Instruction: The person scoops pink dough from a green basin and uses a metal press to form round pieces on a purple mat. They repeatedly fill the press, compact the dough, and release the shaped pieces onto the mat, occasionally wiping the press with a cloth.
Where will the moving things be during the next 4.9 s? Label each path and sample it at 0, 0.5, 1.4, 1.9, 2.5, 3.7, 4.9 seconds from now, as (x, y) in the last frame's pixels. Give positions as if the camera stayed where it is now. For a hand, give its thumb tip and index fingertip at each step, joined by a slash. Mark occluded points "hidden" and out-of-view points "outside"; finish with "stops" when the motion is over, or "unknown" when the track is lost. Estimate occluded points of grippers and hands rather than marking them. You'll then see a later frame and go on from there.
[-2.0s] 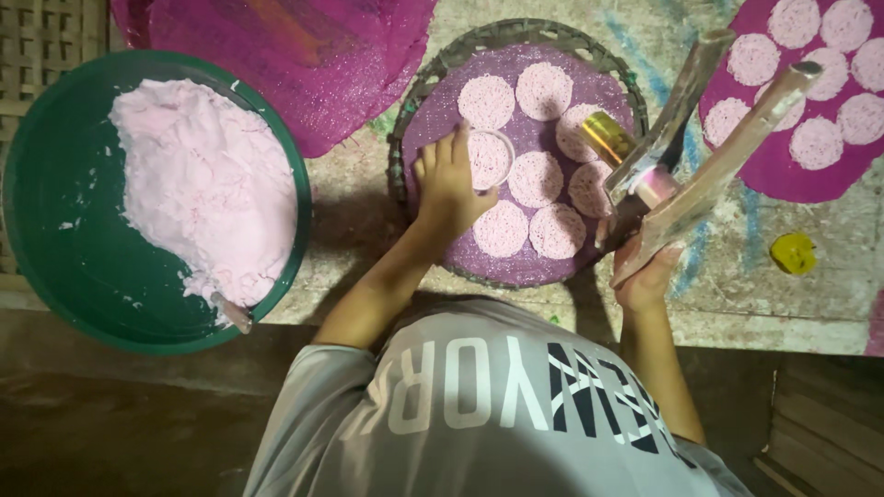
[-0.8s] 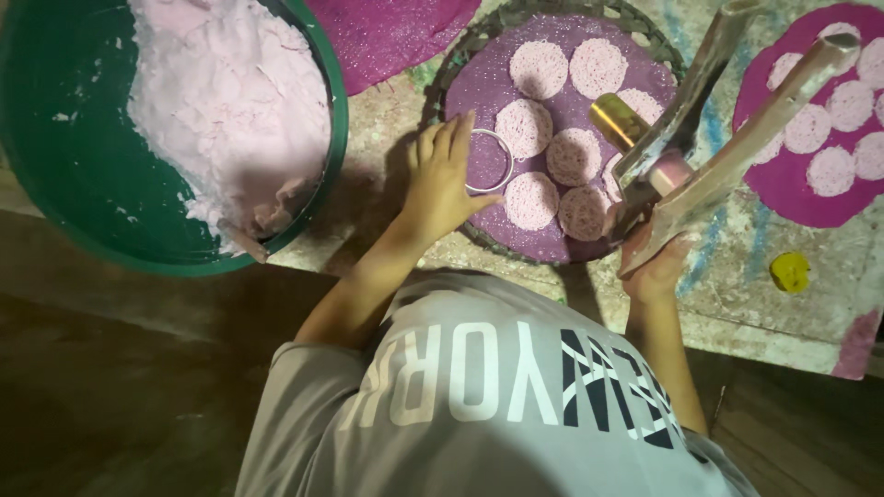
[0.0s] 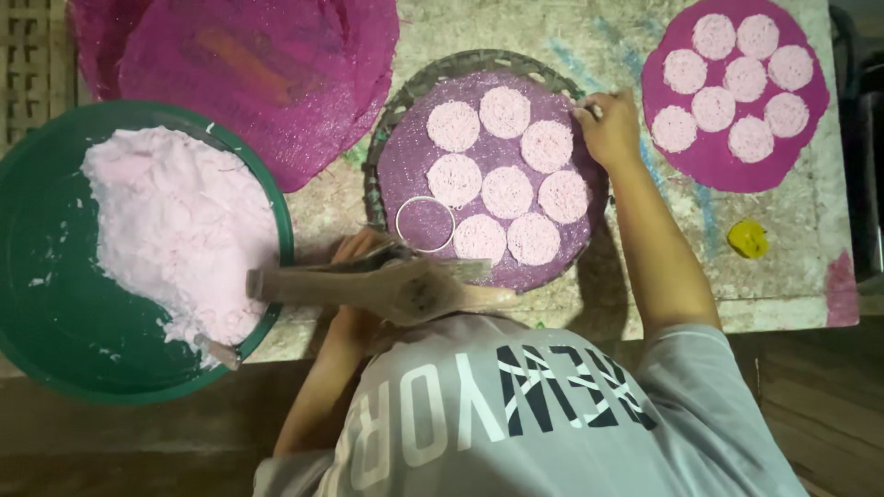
wooden dough press with brass cylinder: (412, 287) (400, 272) (480, 189) (467, 190) (439, 190) (546, 151) (456, 417)
left hand: (433, 266)/(384, 205) (416, 236)/(388, 202) (334, 146)/(369, 148) (348, 151)/(370, 159) (315, 141)/(346, 150) (453, 242)/(403, 170) (439, 378)/(451, 358)
right hand: (576, 110)/(583, 102) (577, 102)/(598, 75) (532, 179)/(548, 210) (504, 189)/(532, 224) (479, 195)/(503, 225) (592, 208)/(544, 191) (491, 387)/(485, 343)

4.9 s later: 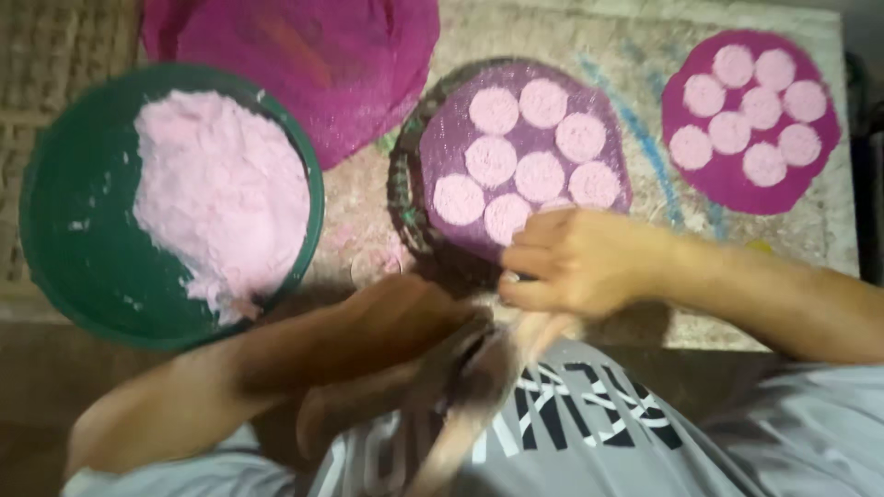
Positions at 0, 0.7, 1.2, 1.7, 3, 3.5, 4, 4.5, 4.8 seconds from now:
wooden dough press with brass cylinder: (481, 376) (382, 246) (301, 237) (244, 228) (121, 229) (135, 215) (215, 247) (190, 255) (99, 259)
wooden-handled knife: (249, 306) hidden hidden hidden (232, 226) (263, 236) (298, 210) (283, 228) (185, 242)
round pink dough piece: (459, 199) (461, 192) (463, 189) (275, 213) hidden hidden hidden hidden hidden
left hand: (464, 343)/(475, 327) (391, 266)/(388, 247) (336, 268)/(328, 253) (276, 234)/(227, 207) (160, 233)/(90, 212) (166, 231)/(58, 206) (241, 248)/(186, 202) (248, 272)/(186, 221) (165, 248)/(86, 227)
right hand: (519, 341)/(515, 301) (508, 147)/(488, 136) (478, 206)/(452, 183) (329, 200)/(315, 179) (308, 252)/(248, 226) (308, 244)/(273, 223) (261, 255)/(228, 239) (244, 262)/(228, 253) (277, 222)/(239, 208)

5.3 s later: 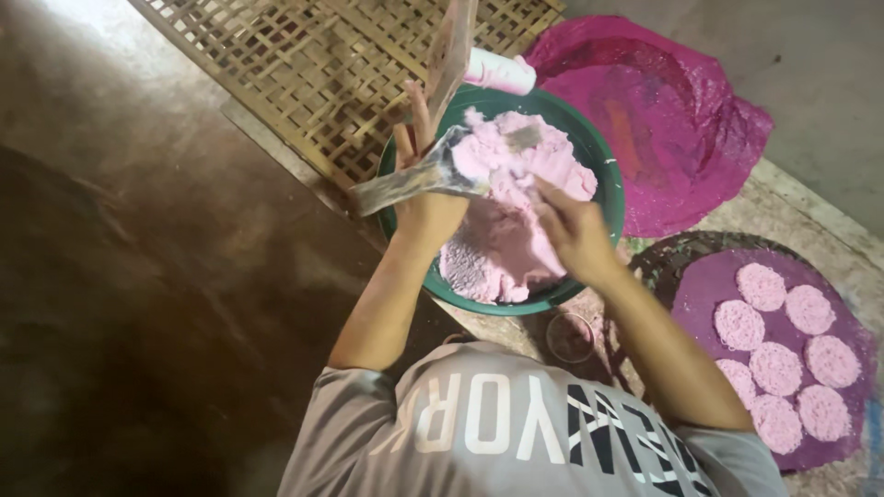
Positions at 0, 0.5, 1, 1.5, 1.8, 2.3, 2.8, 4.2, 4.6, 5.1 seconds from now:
wooden dough press with brass cylinder: (449, 155) (445, 138) (600, 277) (684, 335) (659, 338) outside outside (713, 332) (700, 309) (711, 311)
white ring mold: (570, 337) (570, 337) hidden hidden hidden (543, 317) (651, 318) (665, 319) stops
wooden-handled knife: (533, 186) (512, 207) (492, 226) (474, 245) stops
left hand: (473, 170)/(454, 129) (458, 170)/(464, 173) (592, 282)/(600, 268) (644, 346)/(666, 320) (617, 321)/(632, 284) (523, 339)/(527, 327) (619, 333)/(623, 332) (653, 224)/(665, 233) (663, 191)/(673, 208) (668, 203)/(681, 217)
right hand: (539, 211)/(533, 180) (533, 210)/(532, 164) (708, 332)/(769, 317) (735, 371)/(811, 332) (701, 452)/(654, 383) (818, 459)/(818, 399) outside/(843, 435) (756, 358)/(732, 406) (736, 339)/(706, 371) (748, 344)/(725, 382)

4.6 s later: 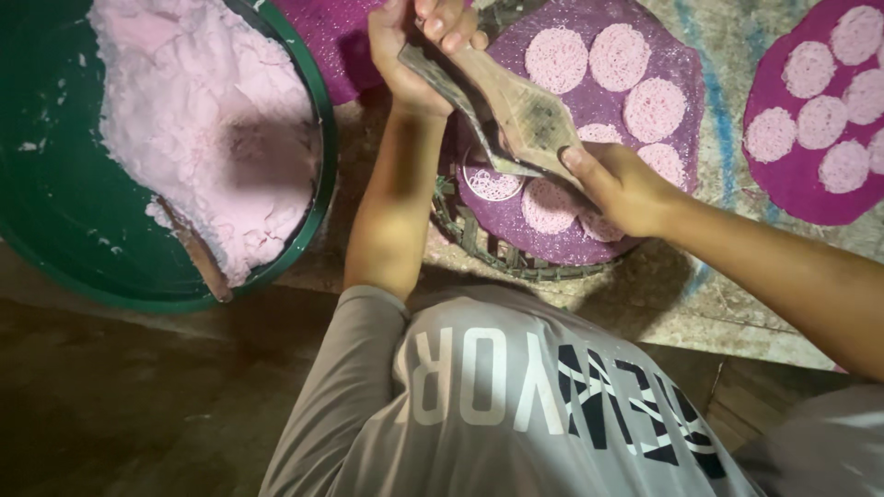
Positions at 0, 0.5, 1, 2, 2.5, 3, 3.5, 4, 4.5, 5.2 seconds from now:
wooden dough press with brass cylinder: (528, 127) (546, 117) (535, 122) (649, 151) (642, 65) outside outside stops
white ring mold: (493, 173) (493, 173) (493, 173) (485, 173) (439, 188) (394, 256) (392, 199) stops
purple mesh mat with dough rounds: (580, 134) (580, 134) (580, 134) (580, 134) (580, 134) (580, 134) (591, 106) (611, 99) (815, 174) (798, 172)
left hand: outside/(418, 20) (421, 6)/(445, 19) (424, 2)/(471, 12) (491, 209)/(467, 122) (463, 227)/(398, 143) (427, 281)/(373, 221) (460, 91)/(457, 59) (489, 32)/(506, 12) (724, 78)/(768, 55) (590, 73)/(614, 33)
right hand: (570, 152)/(567, 187) (589, 145)/(592, 186) (585, 148)/(564, 172) (668, 220)/(627, 181) (645, 131)/(611, 126) (369, 49)/outside (698, 104)/(703, 104) (701, 97)/(705, 99) outside (847, 187)/(861, 179)

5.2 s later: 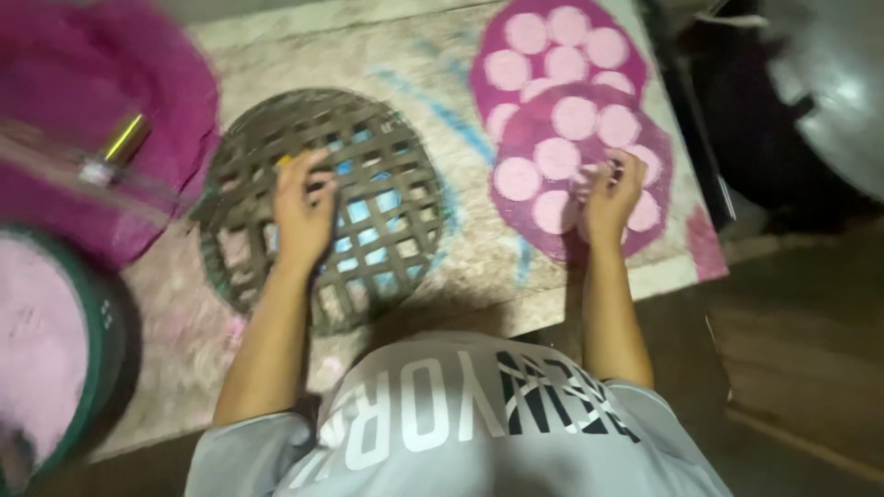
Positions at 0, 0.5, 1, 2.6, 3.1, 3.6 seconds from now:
wooden dough press with brass cylinder: (94, 174) (89, 171) (100, 63) (488, 152) (505, 168) (485, 188)
magenta mesh mats: (90, 138) (90, 138) (90, 138) hidden (251, 143) (298, 215)
left hand: (329, 189)/(324, 155) (225, 353)/(213, 340) (209, 259)/(165, 238) unknown
right hand: (604, 166)/(608, 155) (155, 226)/(127, 164) (132, 151)/(133, 122) (458, 241)/(471, 199) (469, 245)/(490, 205) (444, 256)/(466, 207)

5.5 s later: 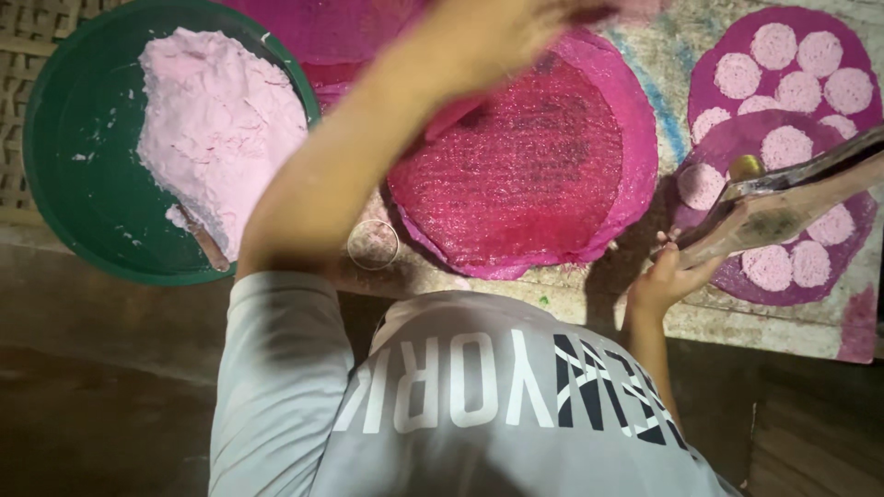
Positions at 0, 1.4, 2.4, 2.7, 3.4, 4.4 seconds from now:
wooden dough press with brass cylinder: (760, 210) (726, 127) (485, 139) (502, 140) (503, 143) (357, 404)
white ring mold: (373, 244) (448, 191) (467, 174) stops
left hand: (565, 49)/(608, 46) (419, 185)/(411, 189) (338, 79)/(382, 94) (371, 83)/(405, 100) (373, 80)/(406, 97) (339, 397)/(353, 372)
right hand: (668, 248)/(725, 233) (631, 210)/(656, 164) (529, 135)/(551, 186) (542, 135)/(567, 178) (542, 135)/(562, 174) (413, 403)/(426, 353)

